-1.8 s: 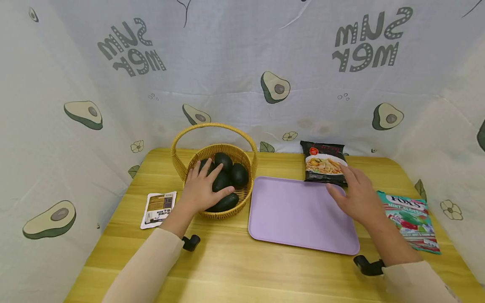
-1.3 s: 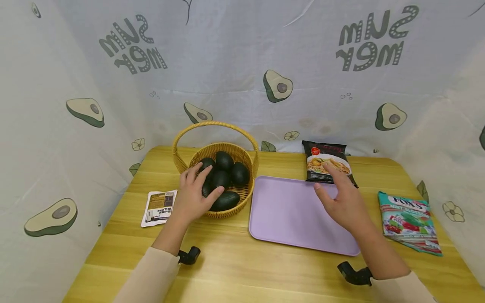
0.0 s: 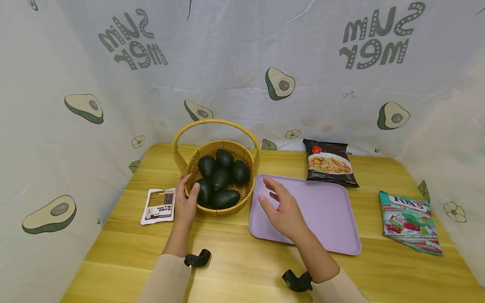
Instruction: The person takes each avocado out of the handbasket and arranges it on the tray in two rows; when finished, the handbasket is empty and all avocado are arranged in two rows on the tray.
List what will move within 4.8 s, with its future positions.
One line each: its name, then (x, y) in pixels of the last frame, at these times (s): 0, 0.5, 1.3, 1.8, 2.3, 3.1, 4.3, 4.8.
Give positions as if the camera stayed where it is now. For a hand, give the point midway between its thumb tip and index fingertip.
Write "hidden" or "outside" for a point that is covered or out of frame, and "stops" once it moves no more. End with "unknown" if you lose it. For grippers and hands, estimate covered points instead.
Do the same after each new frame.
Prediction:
dark green avocado: (225, 199) (225, 199) (225, 199) (222, 200) (222, 199) (221, 189) (256, 175) (275, 169)
right hand: (270, 189) (246, 184) (228, 195) (226, 201) (225, 202) (224, 189) (269, 174) (290, 165)

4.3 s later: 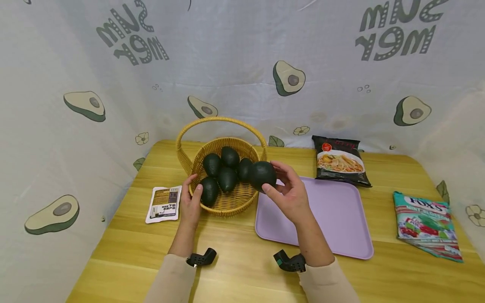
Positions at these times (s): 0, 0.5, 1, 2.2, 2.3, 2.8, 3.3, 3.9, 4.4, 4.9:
dark green avocado: (262, 176) (283, 170) (284, 172) (272, 178) stops
right hand: (276, 175) (299, 166) (300, 164) (285, 174) (284, 175) (282, 176) (285, 175) (288, 174) (294, 168) (276, 171)

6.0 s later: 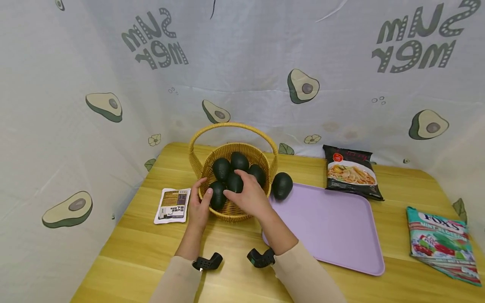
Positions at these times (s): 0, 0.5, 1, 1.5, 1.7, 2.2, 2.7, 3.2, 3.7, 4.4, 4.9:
dark green avocado: (235, 183) (231, 181) (231, 181) (230, 175) (233, 170) (240, 168) (255, 181) (279, 188) (309, 191) (326, 195) (324, 196)
right hand: (238, 181) (236, 179) (237, 179) (238, 172) (243, 168) (251, 168) (266, 180) (289, 187) (321, 188) (338, 192) (336, 193)

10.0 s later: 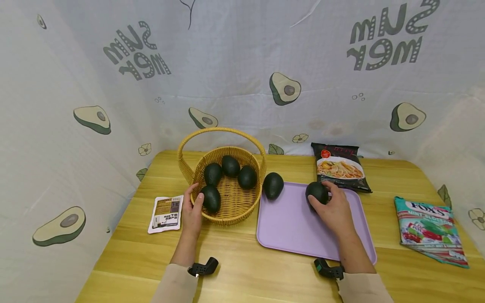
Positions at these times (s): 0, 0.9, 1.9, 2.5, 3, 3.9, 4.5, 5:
dark green avocado: (211, 199) (211, 199) (211, 199) (211, 199) (211, 196) (211, 194) (212, 183) (213, 178)
right hand: (328, 190) (327, 183) (244, 203) (219, 190) (214, 195) (215, 192) (217, 180) (219, 176)

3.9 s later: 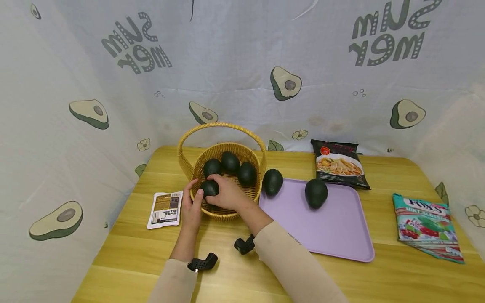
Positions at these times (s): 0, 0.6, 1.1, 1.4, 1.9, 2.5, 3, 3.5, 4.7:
dark green avocado: (210, 190) (212, 179) (213, 174) (213, 172) (226, 178) (252, 178) (278, 182) (310, 182) (355, 192)
right hand: (214, 189) (217, 176) (218, 172) (220, 171) (235, 177) (264, 179) (289, 179) (321, 179) (370, 189)

